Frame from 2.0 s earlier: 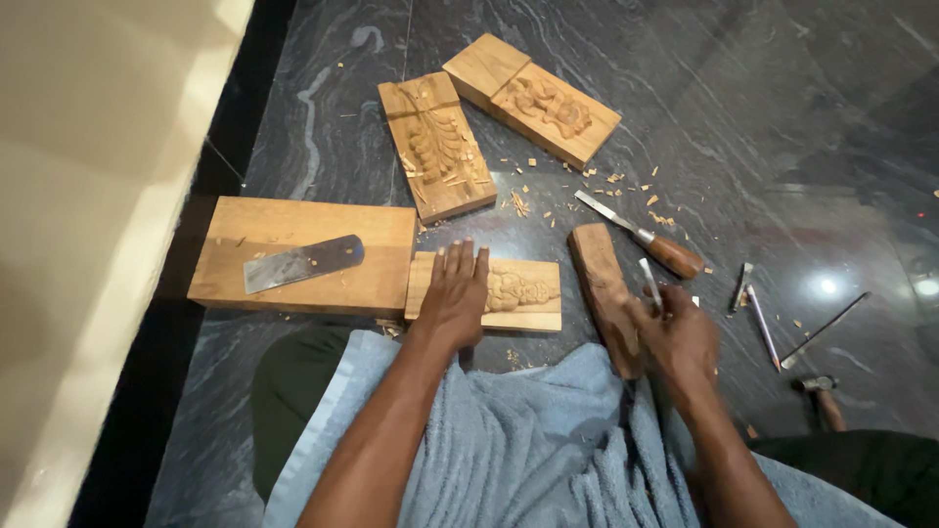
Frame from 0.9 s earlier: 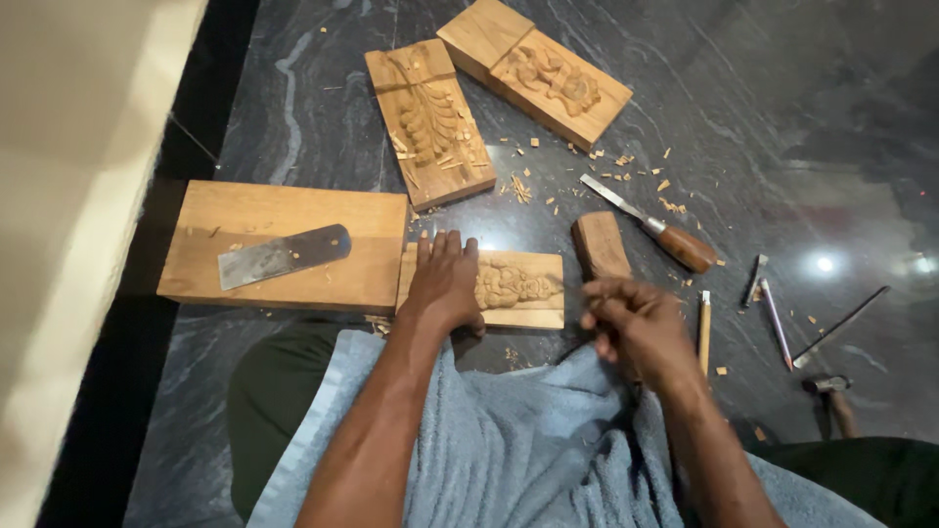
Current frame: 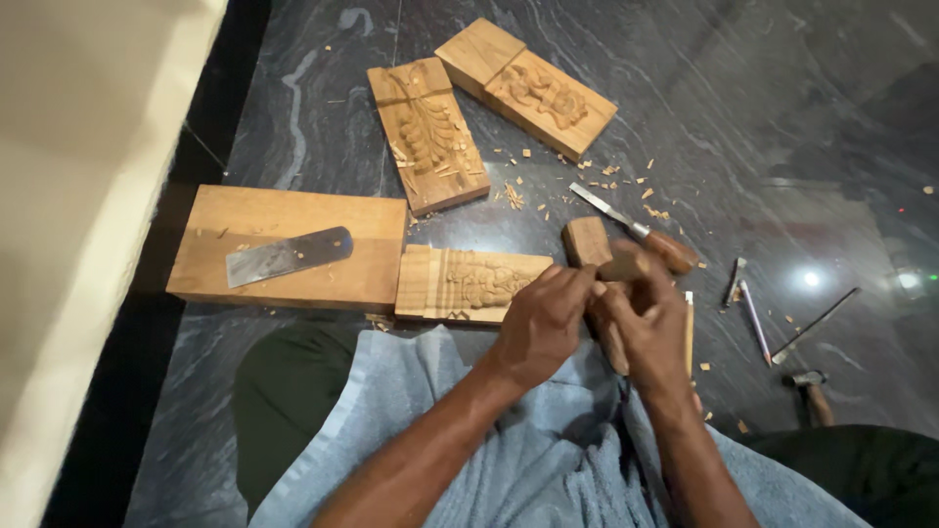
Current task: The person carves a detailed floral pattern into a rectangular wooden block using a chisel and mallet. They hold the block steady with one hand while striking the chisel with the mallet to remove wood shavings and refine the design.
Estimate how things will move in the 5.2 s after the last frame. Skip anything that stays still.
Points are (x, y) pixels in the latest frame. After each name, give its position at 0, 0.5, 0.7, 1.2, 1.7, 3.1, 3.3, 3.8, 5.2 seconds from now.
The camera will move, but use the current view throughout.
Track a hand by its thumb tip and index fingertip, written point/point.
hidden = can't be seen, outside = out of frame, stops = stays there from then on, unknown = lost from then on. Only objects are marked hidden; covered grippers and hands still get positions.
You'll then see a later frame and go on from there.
thin carving chisel with dark brown handle: (605, 270) (642, 293) (620, 284) (576, 281) (567, 287) (565, 275) (557, 266) (563, 243) (561, 268)
left hand: (578, 298)/(599, 271) (531, 287)/(529, 198) (470, 342)/(476, 236) (482, 317)/(476, 239) (481, 320)/(483, 238) (482, 322)/(481, 236) (483, 321)/(481, 238) (477, 293)/(482, 235) (484, 321)/(481, 234)
right hand: (604, 289)/(614, 258) (637, 282)/(607, 275) (616, 268)/(588, 266) (553, 276)/(551, 272) (541, 275)/(548, 288) (537, 270)/(537, 273) (530, 263)/(534, 268) (534, 250)/(535, 254) (531, 266)/(534, 271)

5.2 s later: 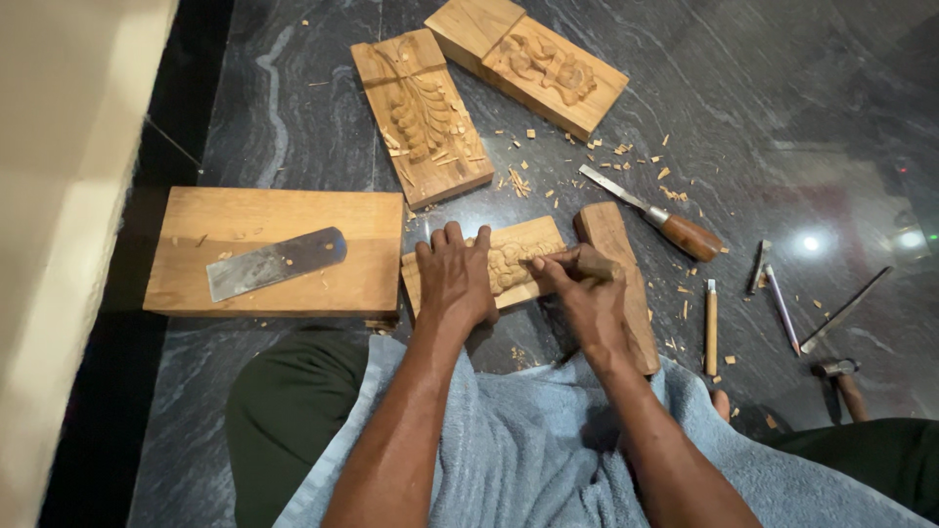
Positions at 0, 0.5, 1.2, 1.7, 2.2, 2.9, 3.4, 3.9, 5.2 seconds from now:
thin carving chisel with dark brown handle: (571, 264) (569, 256) (560, 237) (546, 227) (570, 250) (563, 239) (562, 240) (568, 246) (571, 244)
right hand: (538, 263)/(542, 268) (539, 258)/(542, 262) (532, 249)/(535, 251) (528, 245)/(534, 242) (546, 250)/(547, 253) (539, 249)/(541, 250) (538, 253)/(541, 249) (543, 251)/(544, 253) (548, 250)/(551, 250)

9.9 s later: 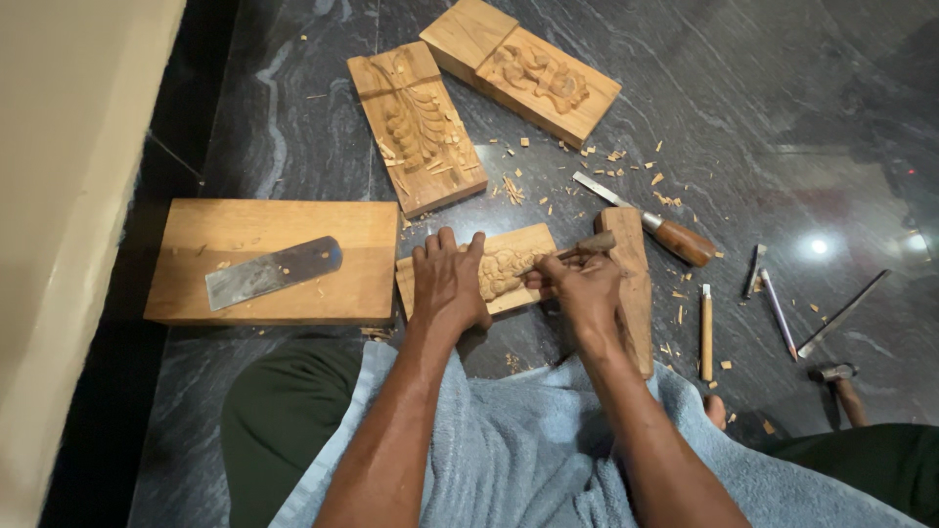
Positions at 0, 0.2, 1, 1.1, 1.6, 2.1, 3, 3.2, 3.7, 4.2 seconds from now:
thin carving chisel with dark brown handle: (568, 255) (567, 260) (565, 268) (565, 268) (550, 243) (566, 256) (561, 249) (561, 248) (546, 239) (570, 255)
right hand: (545, 256)/(541, 259) (545, 259)/(541, 265) (543, 262)/(535, 268) (542, 264)/(534, 269) (530, 250)/(526, 256) (542, 256)/(538, 261) (542, 252)/(534, 259) (538, 251)/(533, 260) (524, 250)/(528, 257) (547, 256)/(550, 259)

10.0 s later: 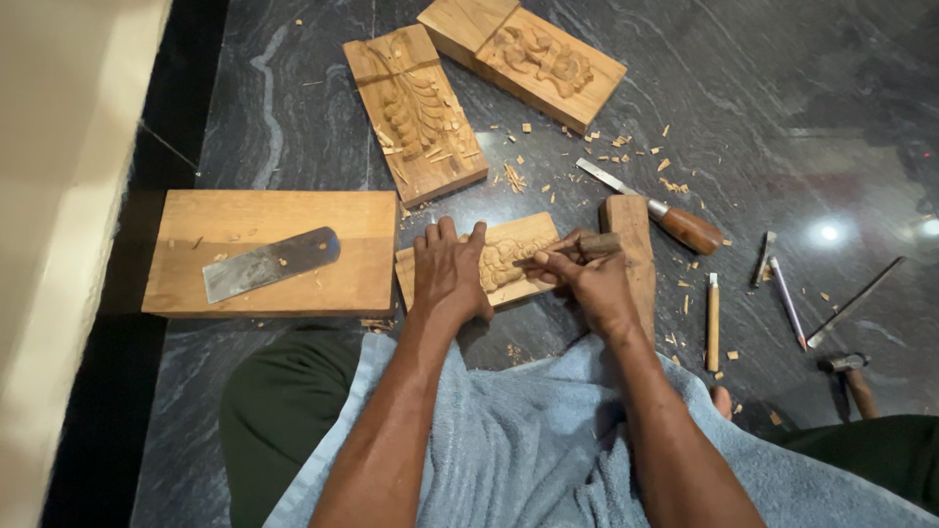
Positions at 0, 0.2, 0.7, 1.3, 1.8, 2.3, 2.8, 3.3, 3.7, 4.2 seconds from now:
thin carving chisel with dark brown handle: (568, 251) (569, 248) (565, 252) (564, 265) (562, 269) (560, 260) (569, 273) (560, 271) (559, 271) (566, 275)
right hand: (542, 254)/(549, 254) (542, 252)/(546, 249) (540, 257)/(545, 255) (538, 263)/(539, 267) (534, 267)/(538, 273) (532, 262)/(541, 266) (549, 261)/(548, 264) (535, 268)/(537, 266) (532, 270)/(534, 267) (541, 269)/(538, 266)

